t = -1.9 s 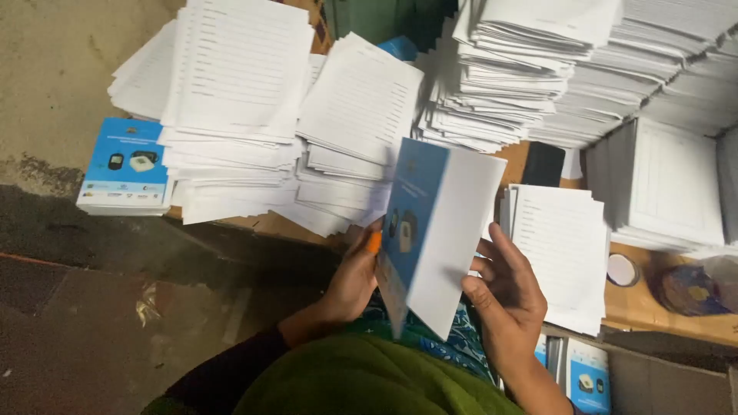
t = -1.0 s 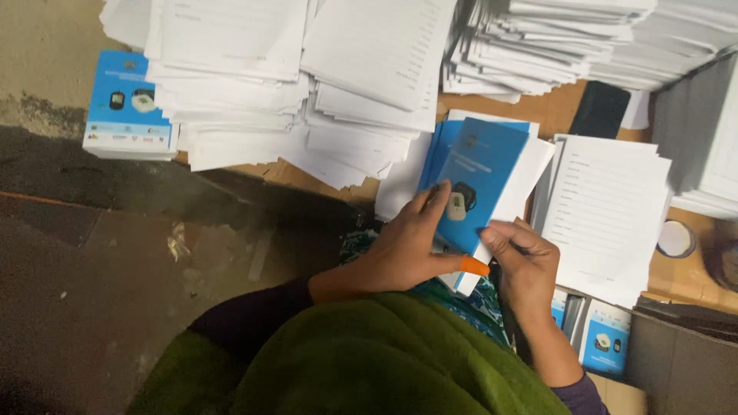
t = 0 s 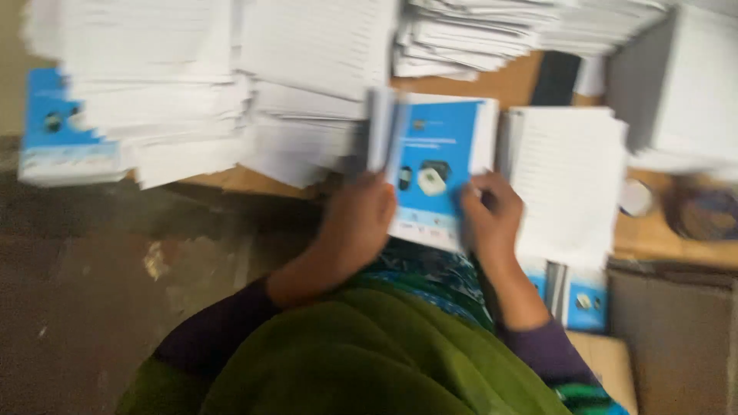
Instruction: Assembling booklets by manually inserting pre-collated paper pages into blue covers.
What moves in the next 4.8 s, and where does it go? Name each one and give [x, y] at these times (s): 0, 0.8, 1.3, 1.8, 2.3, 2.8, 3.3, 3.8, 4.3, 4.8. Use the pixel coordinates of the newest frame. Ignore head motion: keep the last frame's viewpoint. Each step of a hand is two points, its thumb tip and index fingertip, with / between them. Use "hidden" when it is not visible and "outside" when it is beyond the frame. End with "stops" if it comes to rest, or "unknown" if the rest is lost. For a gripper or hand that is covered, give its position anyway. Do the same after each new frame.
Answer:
bunch of blue booklet covers: [434, 173] [433, 166] [425, 158] [447, 168] [441, 164] [432, 183] [420, 188] [435, 191] [445, 188] [411, 173]
set of white printed pages: [565, 182] [574, 174] [485, 139] [586, 146] [540, 167] [540, 167] [540, 167] [540, 167] [540, 167] [551, 159]
left hand: [390, 194]/[392, 177] [393, 170]/[388, 154] [386, 161]/[382, 146] [414, 156]/[422, 132] [397, 160]/[394, 134] [382, 214]/[379, 191] [377, 218]/[377, 187] [412, 213]/[409, 170] [419, 228]/[450, 179] [401, 204]/[414, 155]
right hand: [467, 187]/[468, 188] [529, 213]/[555, 183] [491, 196]/[510, 135] [575, 217]/[573, 185] [455, 223]/[459, 220] [439, 230]/[475, 196] [457, 206]/[466, 188] [438, 207]/[443, 190] [440, 203]/[446, 177] [526, 219]/[548, 187]

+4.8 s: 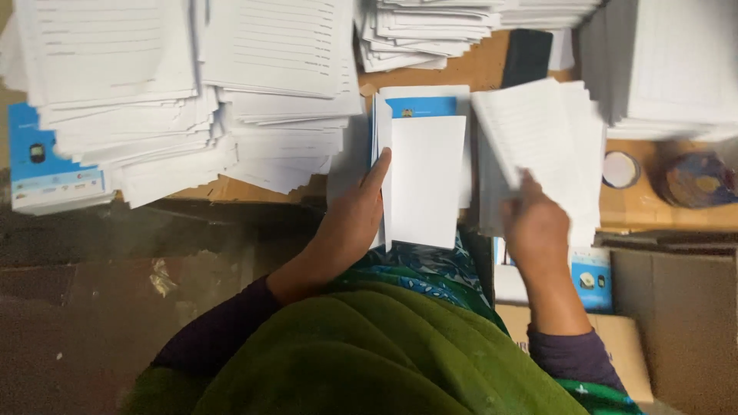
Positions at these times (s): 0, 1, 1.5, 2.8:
bunch of blue booklet covers: [383, 171] [347, 158] [403, 157] [396, 148]
blue booklet cover: [424, 181] [412, 158] hidden hidden
set of white printed pages: hidden [539, 162] [548, 158] [427, 146]
left hand: [377, 202]/[385, 152] [333, 188]/[330, 111] [347, 172]/[338, 113] [398, 193]/[379, 143]
right hand: [505, 206]/[525, 173] [433, 194]/[424, 162] [505, 193]/[522, 156] [396, 179]/[402, 175]

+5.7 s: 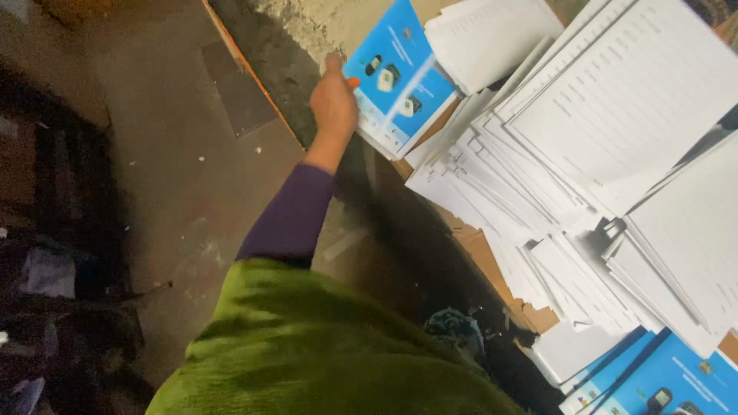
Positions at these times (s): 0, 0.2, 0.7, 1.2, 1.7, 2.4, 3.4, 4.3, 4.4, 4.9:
bunch of blue booklet covers: [386, 63] [399, 90] outside outside outside outside outside outside outside outside
left hand: [334, 86]/[333, 65] [350, 130]/[329, 109] outside/[648, 375] outside outside outside outside outside outside outside

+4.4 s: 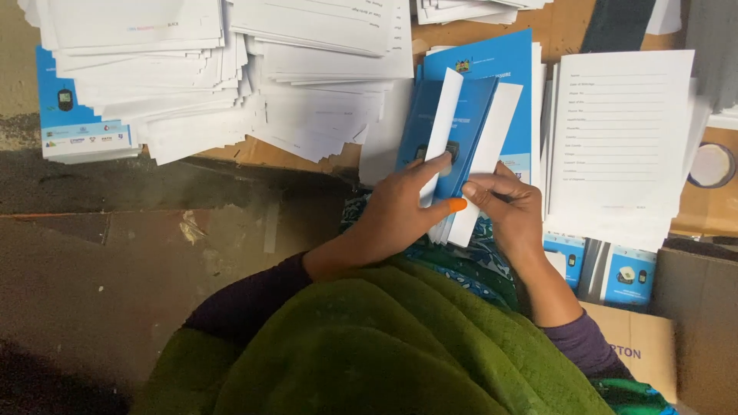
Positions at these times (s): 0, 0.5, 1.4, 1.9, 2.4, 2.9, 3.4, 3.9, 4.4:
bunch of blue booklet covers: [464, 156] [457, 157] [454, 143] [436, 134] [427, 110] [390, 112] [456, 131] [439, 123] [457, 125]
blue booklet cover: hidden hidden [486, 157] [487, 148] [469, 145] [477, 130] hidden hidden hidden
set of white printed pages: hidden hidden hidden hidden [638, 155] [638, 155] [638, 155] [508, 126] [523, 122]
left hand: [455, 203]/[451, 155] [447, 196]/[440, 181] [441, 171]/[460, 156] [422, 156]/[446, 135] [414, 145]/[438, 108] [332, 169]/[351, 128] [405, 153]/[419, 120] [428, 158]/[417, 107] [456, 187]/[446, 131]
right hand: [468, 186]/[469, 184] [470, 188]/[469, 188] [549, 194]/[579, 163] [547, 189]/[587, 143] [462, 175]/[479, 136] [441, 196]/[450, 146] [550, 181]/[594, 150] [463, 140]/[461, 125] [456, 157]/[465, 153]

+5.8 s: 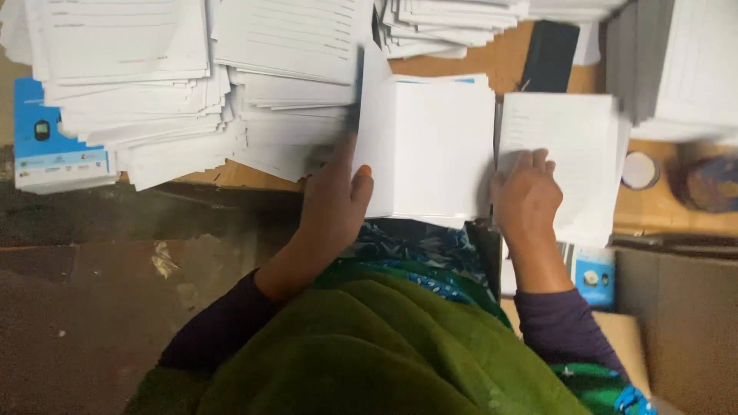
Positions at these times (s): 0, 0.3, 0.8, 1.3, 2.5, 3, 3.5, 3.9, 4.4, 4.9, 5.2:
bunch of blue booklet covers: [404, 144] [397, 154] [368, 169] [381, 141] [360, 121] [406, 154] [332, 180] [362, 169] [467, 129] stops
bunch of blue booklet covers: [55, 136] [55, 136] [55, 136] [55, 136] [55, 136] [55, 136] [55, 136] [55, 136] [38, 127] outside [165, 153]
set of white printed pages: [558, 161] [554, 155] [554, 150] [459, 126] hidden hidden hidden hidden hidden hidden hidden
set of white printed pages: hidden hidden hidden [560, 169] [560, 169] [564, 170] [465, 121] hidden hidden hidden hidden
left hand: [365, 169]/[351, 132] [370, 177]/[359, 134] [368, 187]/[358, 134] [425, 237]/[410, 146] [290, 205]/[299, 162] [371, 188]/[376, 144] [388, 200]/[394, 149] [410, 253]/[418, 200] [29, 144]/outside outside [128, 220]/[90, 174]
right hand: [498, 179]/[523, 158] [497, 163]/[530, 138] [505, 150]/[518, 117] [419, 152]/[424, 153] [459, 160]/[478, 130] [509, 185]/[533, 153] [446, 152]/[460, 130] [448, 95]/[444, 82] [442, 97]/[434, 81] [400, 193]/[391, 167] [308, 216]/[307, 155]

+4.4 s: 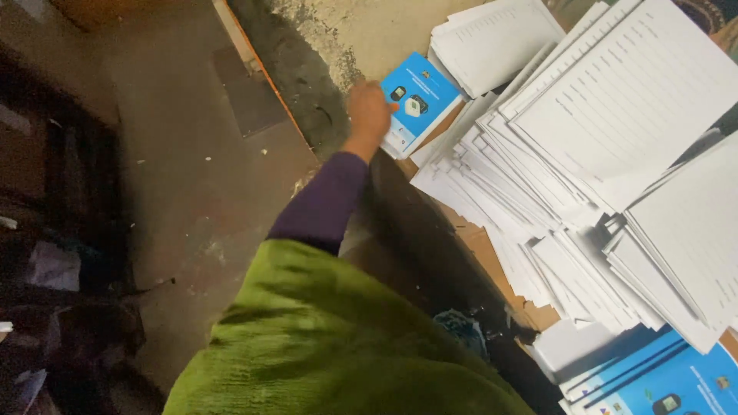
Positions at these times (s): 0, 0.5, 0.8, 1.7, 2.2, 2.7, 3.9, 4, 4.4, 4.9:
bunch of blue booklet covers: [413, 101] [403, 63] [575, 274] outside outside outside outside stops
left hand: [397, 105]/[379, 92] [366, 103]/[354, 68] [518, 297]/[521, 237] outside/[668, 402] outside outside outside outside outside outside
right hand: [698, 377]/[703, 357] outside outside outside outside outside outside outside outside outside

